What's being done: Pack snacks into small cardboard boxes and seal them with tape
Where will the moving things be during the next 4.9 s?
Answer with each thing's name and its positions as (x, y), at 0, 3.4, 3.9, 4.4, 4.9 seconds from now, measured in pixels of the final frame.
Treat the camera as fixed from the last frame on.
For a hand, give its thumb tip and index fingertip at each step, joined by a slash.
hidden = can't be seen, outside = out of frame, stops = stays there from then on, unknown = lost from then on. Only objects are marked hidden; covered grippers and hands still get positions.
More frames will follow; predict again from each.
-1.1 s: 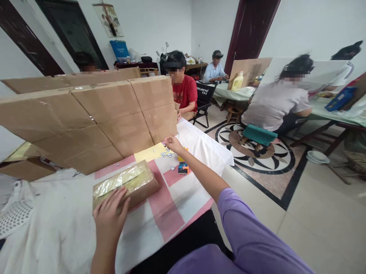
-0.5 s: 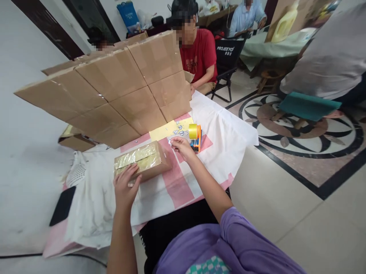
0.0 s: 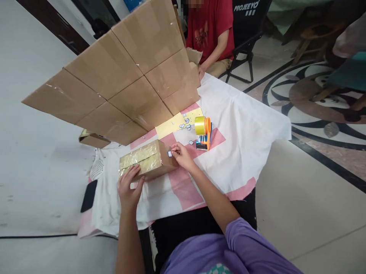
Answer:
small taped cardboard box: (148, 161) (148, 161) (144, 160) (153, 133) (230, 82)
right hand: (171, 152)/(172, 149) (166, 165)/(163, 156) (159, 189)/(166, 149) (178, 168)/(194, 114) (224, 107)/(254, 82)

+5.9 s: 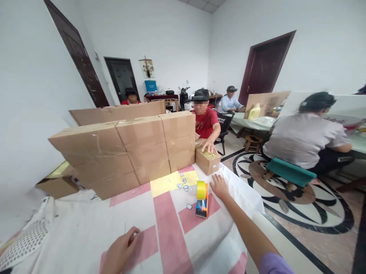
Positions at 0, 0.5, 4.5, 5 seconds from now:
small cardboard box with taped flaps: (59, 182) (59, 182) (54, 230) (153, 232)
left hand: (138, 234)/(139, 239) (134, 243)/(136, 247) (44, 265)/outside (128, 265)/(123, 235)

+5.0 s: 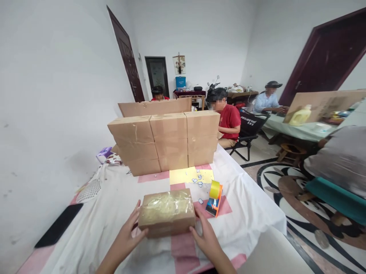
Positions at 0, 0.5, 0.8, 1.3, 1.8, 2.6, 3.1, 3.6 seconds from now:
small cardboard box with taped flaps: (168, 212) (170, 212) (166, 207) (163, 204) (160, 204) (154, 205) (156, 206) (157, 213)
left hand: (148, 229)/(146, 206) (148, 212)/(145, 208) (149, 219)/(149, 214) (160, 217)/(160, 232) (156, 214)/(157, 229) (153, 214)/(154, 228) (148, 220)/(150, 225) (148, 238)/(151, 239)
right hand: (192, 229)/(194, 208) (191, 210)/(189, 194) (179, 212)/(173, 210) (177, 226)/(165, 220) (169, 220)/(160, 214) (166, 220)/(162, 213) (180, 221)/(167, 215) (181, 230)/(169, 223)

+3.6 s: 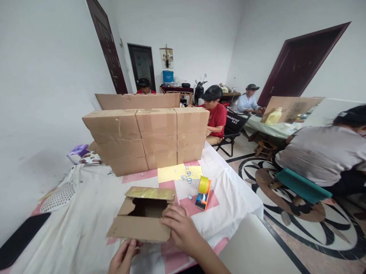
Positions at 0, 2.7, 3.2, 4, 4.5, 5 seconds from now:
small cardboard box with taped flaps: (146, 214) (141, 208) (136, 195) (137, 203) (140, 201) (143, 199)
purple snack pack: (78, 154) (55, 206) (81, 208) (137, 194) (141, 196) (142, 196)
left hand: (136, 241)/(139, 242) (33, 218)/(9, 222) (55, 218)/(45, 211) (129, 183)/(132, 180) (133, 185)/(135, 179) (132, 198)/(135, 195)
right hand: (172, 228)/(159, 222) (164, 203)/(166, 195) (145, 178)/(146, 177) (156, 176)/(157, 173) (158, 176)/(160, 173) (159, 180)/(158, 173)

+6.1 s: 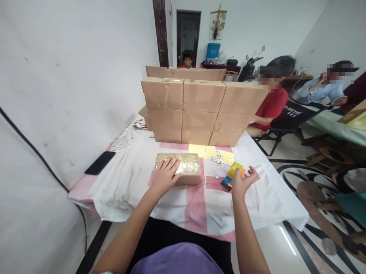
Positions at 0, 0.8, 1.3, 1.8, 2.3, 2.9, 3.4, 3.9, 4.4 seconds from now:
left hand: (181, 174)/(182, 161) (180, 177)/(184, 165) (180, 176)/(184, 166) (180, 176)/(184, 166) (180, 176)/(184, 165) (185, 174)/(184, 162) (186, 175)/(184, 163) (185, 176)/(183, 163) (197, 186)/(197, 179)
right hand: (237, 168)/(246, 166) (231, 172)/(229, 172) stops

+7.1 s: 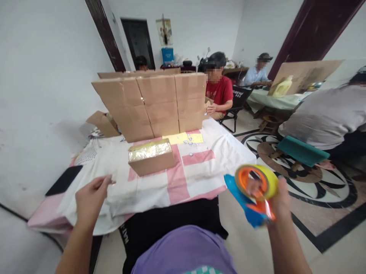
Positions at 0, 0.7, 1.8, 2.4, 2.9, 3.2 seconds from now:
orange and blue tape dispenser with yellow roll: (253, 193) (203, 149) (204, 143) stops
strip of clear tape: (113, 181) (165, 148) (149, 147) (148, 148) (146, 148) (146, 146)
left hand: (110, 178)/(110, 182) (130, 155)/(126, 161) (148, 161)/(152, 162) (150, 159)/(153, 164) (145, 158)/(150, 163) (144, 155)/(149, 159)
right hand: (277, 177)/(260, 188) (204, 138)/(207, 140) (144, 131)/(153, 137) (143, 135)/(150, 140) (141, 133)/(148, 139) (143, 128)/(149, 134)

